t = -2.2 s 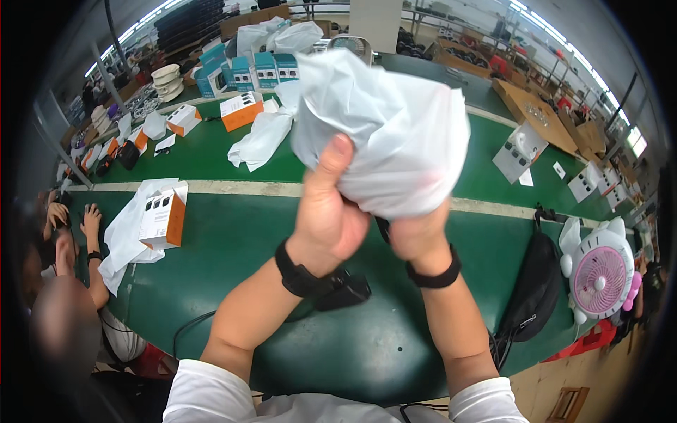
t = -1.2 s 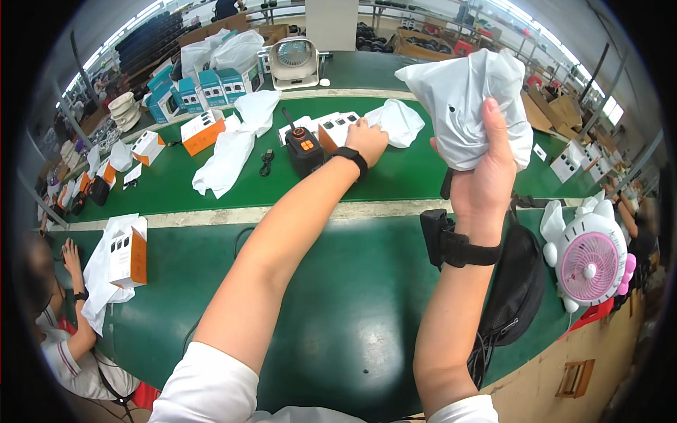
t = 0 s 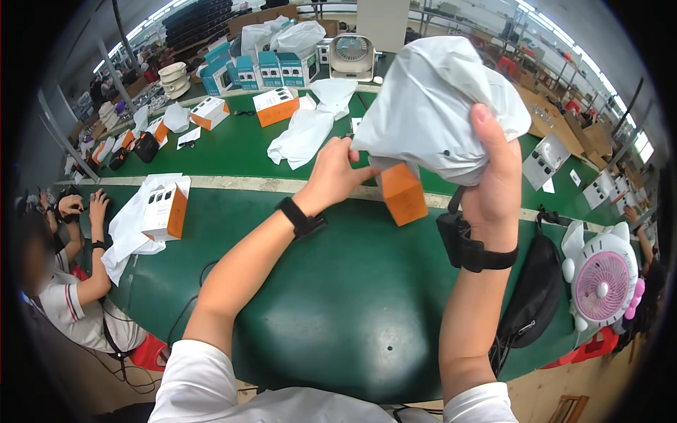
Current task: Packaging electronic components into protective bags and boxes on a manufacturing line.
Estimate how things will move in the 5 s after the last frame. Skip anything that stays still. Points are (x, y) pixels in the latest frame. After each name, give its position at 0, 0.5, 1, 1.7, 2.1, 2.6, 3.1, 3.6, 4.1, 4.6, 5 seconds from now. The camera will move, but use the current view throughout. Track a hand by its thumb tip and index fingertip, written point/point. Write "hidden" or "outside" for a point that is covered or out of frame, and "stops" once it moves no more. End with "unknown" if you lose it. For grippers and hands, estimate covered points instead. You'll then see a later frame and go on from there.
speaker wrapped in white bag: (442, 111) (467, 127) (274, 217) (309, 178) (294, 203) (312, 203) hidden hidden hidden hidden hidden
white and orange product box: (400, 190) (394, 183) (346, 196) (270, 218) (245, 211) (262, 194) (510, 184) (539, 169) stops
black speaker with orange buttons: (374, 132) (374, 132) (374, 132) (374, 132) (374, 132) (374, 132) (374, 132) (374, 132) (339, 129) (206, 226) (304, 250)
white protective bag: (467, 132) (467, 132) (467, 132) (467, 132) (467, 132) (467, 132) (467, 132) (471, 134) (359, 186) (240, 232) (240, 232)
left hand: (373, 171)/(366, 148) (385, 163)/(383, 155) (290, 169)/(284, 177) (292, 187)/(278, 184) (280, 179)/(270, 178) (298, 218)/(294, 208) (314, 176)/(316, 162) (421, 175)/(428, 138) (373, 151)/(370, 124) (270, 219)/(278, 153) (281, 159)/(288, 145)
right hand: (485, 108)/(467, 79) (527, 128)/(502, 93) (286, 229)/(298, 171) (325, 217)/(329, 186) (320, 235)/(305, 206) (310, 227)/(330, 176) (505, 206)/(531, 196) (471, 162)/(479, 157) (372, 234)/(381, 207) (271, 256)/(296, 150) (345, 257)/(359, 238)

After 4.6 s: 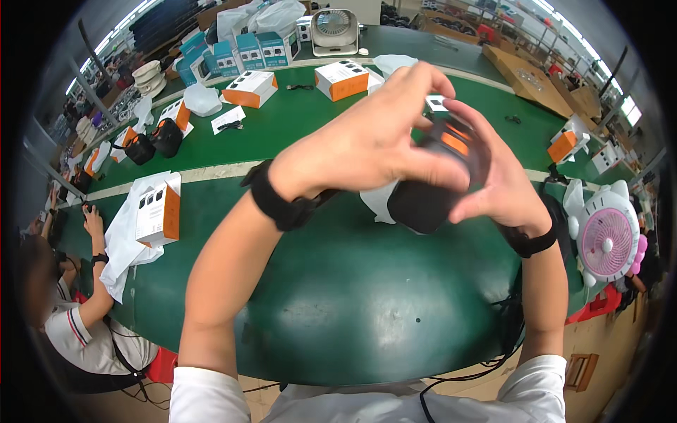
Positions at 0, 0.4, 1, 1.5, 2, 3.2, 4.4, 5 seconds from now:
black speaker with orange buttons: (436, 178) (455, 210) (401, 118) hidden hidden hidden hidden hidden
white protective bag: (379, 201) (379, 201) (358, 216) (252, 182) (339, 116) (516, 67) (292, 140) (285, 158)
white and orange product box: (342, 79) (342, 79) (342, 79) (342, 79) (342, 79) (403, 125) (336, 207) (335, 196)
left hand: (447, 176)/(449, 107) (358, 127)/(362, 113) (312, 184)/(326, 186) (327, 238)/(359, 226) (288, 118)/(327, 98) (390, 104)/(373, 103) (344, 203)/(332, 186) (341, 208)/(317, 181)
right hand: (440, 219)/(443, 108) (472, 216)/(470, 199) (434, 148)/(410, 119) (307, 214)/(304, 153) (323, 151)/(361, 101) (537, 84)/(523, 70) (382, 132)/(382, 115) (362, 190)/(362, 153)

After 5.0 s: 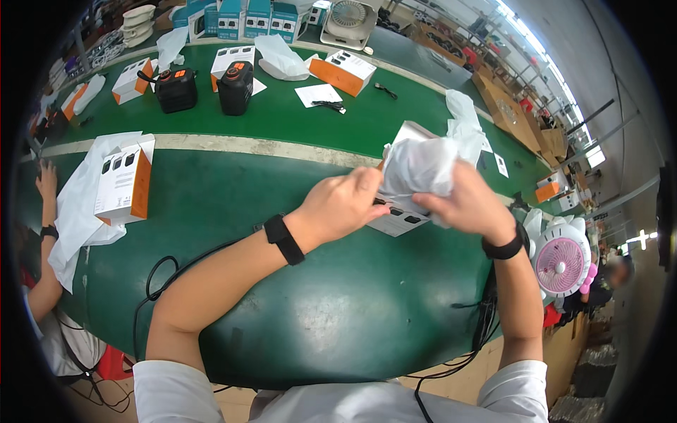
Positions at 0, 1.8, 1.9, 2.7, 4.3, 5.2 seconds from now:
white protective bag: (419, 169) (72, 222) (72, 222) (50, 211) (475, 145) hidden
white and orange product box: (400, 203) (74, 222) (74, 222) (43, 222) (495, 160) (495, 160)
white protective bag: (465, 132) (462, 118) (448, 116) (143, 143) stops
black speaker with orange buttons: (236, 88) (236, 88) (236, 88) (236, 88) (427, 131) (440, 209)
white protective bag: (280, 58) (280, 58) (280, 58) (280, 58) (321, 61) (326, 121)
left hand: (385, 212)/(375, 183) (161, 305)/(138, 283) (159, 308)/(137, 288) (53, 237)/(31, 221) (346, 86)/(347, 80) (244, 53)/(249, 35)
right hand: (420, 201)/(423, 168) (452, 134)/(452, 134) (448, 133)/(448, 133) (332, 233)/(325, 208) (432, 123)/(428, 125) (456, 257)/(483, 143)

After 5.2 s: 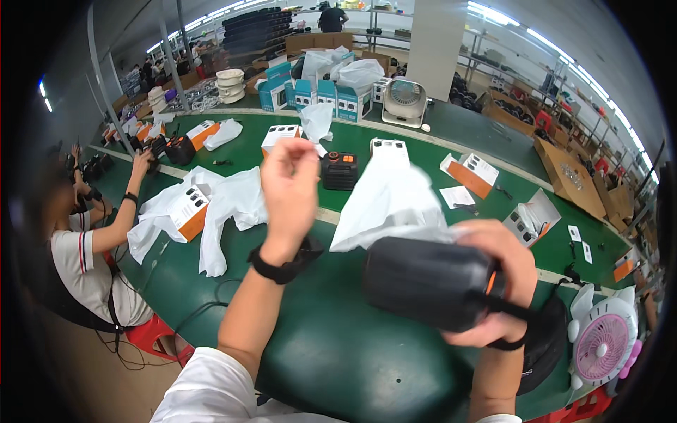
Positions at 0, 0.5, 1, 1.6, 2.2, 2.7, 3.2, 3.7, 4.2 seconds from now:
black speaker with orange buttons: (432, 282) (417, 317) (455, 225) (467, 194) (428, 225) hidden hidden hidden hidden
white protective bag: (389, 206) (336, 192) (354, 267) (360, 188) (354, 241) (417, 210) (447, 191) (601, 250) (601, 243)
left hand: (320, 164)/(323, 150) (298, 167)/(291, 173) (342, 240)/(313, 231) (394, 260)/(366, 278) (350, 190)/(325, 196) (402, 300)/(392, 291) (421, 195)/(442, 173) (556, 191)/(548, 195) (579, 188)/(589, 189)
right hand: (437, 317)/(460, 236) (404, 337)/(416, 279) (404, 267)/(452, 208) (423, 212)/(452, 187) (402, 279)/(424, 210) (399, 246)/(435, 209) (440, 243)/(455, 202) (596, 243)/(600, 236) (603, 238)/(607, 235)

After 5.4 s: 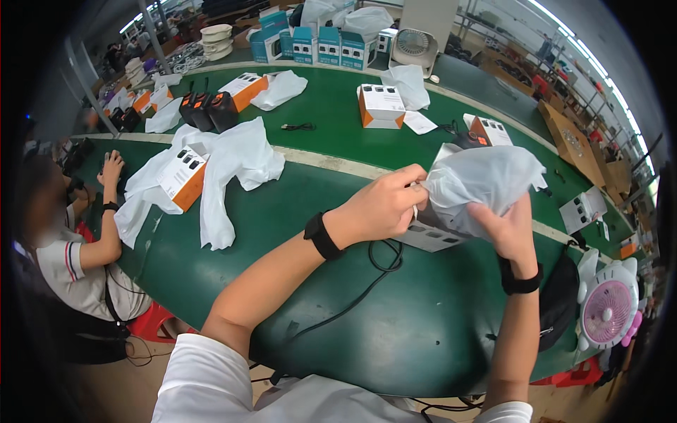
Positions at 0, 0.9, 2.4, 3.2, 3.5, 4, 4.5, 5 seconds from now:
white and orange product box: (434, 220) (553, 203) (590, 205) stops
black speaker with orange buttons: (467, 140) (467, 140) (503, 176) hidden hidden hidden hidden hidden
white protective bag: (407, 86) (407, 86) (452, 198) (549, 130) (591, 143) (571, 151) (620, 184) (621, 248)
left hand: (402, 204)/(416, 200) (409, 141)/(410, 137) (432, 154)/(435, 168) (523, 196)/(548, 160) (534, 231)/(543, 215) (546, 203)/(553, 166) (614, 131)/(609, 130) (529, 141)/(510, 122)
right hand: (472, 203)/(480, 163) (550, 205)/(553, 199) (491, 211)/(513, 164) (536, 168)/(527, 149) (591, 179)/(578, 151) (563, 183)/(554, 148) (622, 180)/(616, 155) (617, 195)/(612, 191)

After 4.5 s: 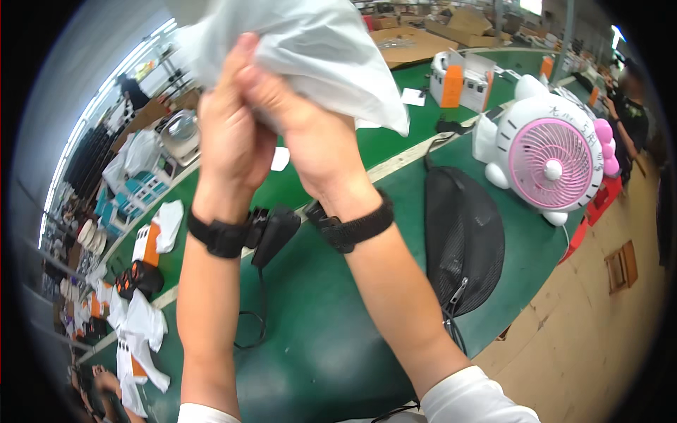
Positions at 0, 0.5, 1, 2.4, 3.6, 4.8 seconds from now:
white protective bag: (307, 58) (457, 100) (424, 58) (154, 297) hidden hidden
white and orange product box: (342, 108) (342, 108) (397, 110) (225, 318) (331, 107) (331, 107)
white and orange product box: (219, 172) (219, 172) (219, 172) (219, 172) (268, 150) (237, 272)
white protective bag: (168, 224) (168, 224) (168, 224) (168, 224) (204, 192) (249, 351)
black speaker with orange buttons: (146, 277) (146, 277) (146, 277) (146, 277) (146, 277) (217, 213)
left hand: (214, 44)/(249, 32) (333, 92)/(311, 93) (391, 109)/(382, 110) (195, 319)/(186, 310) (212, 230)/(209, 225) (185, 356)/(184, 353)
right hand: (260, 69)/(268, 42) (404, 47)/(400, 51) (441, 46)/(433, 44) (190, 309)/(176, 276) (270, 155)/(283, 117) (178, 254)/(184, 233)

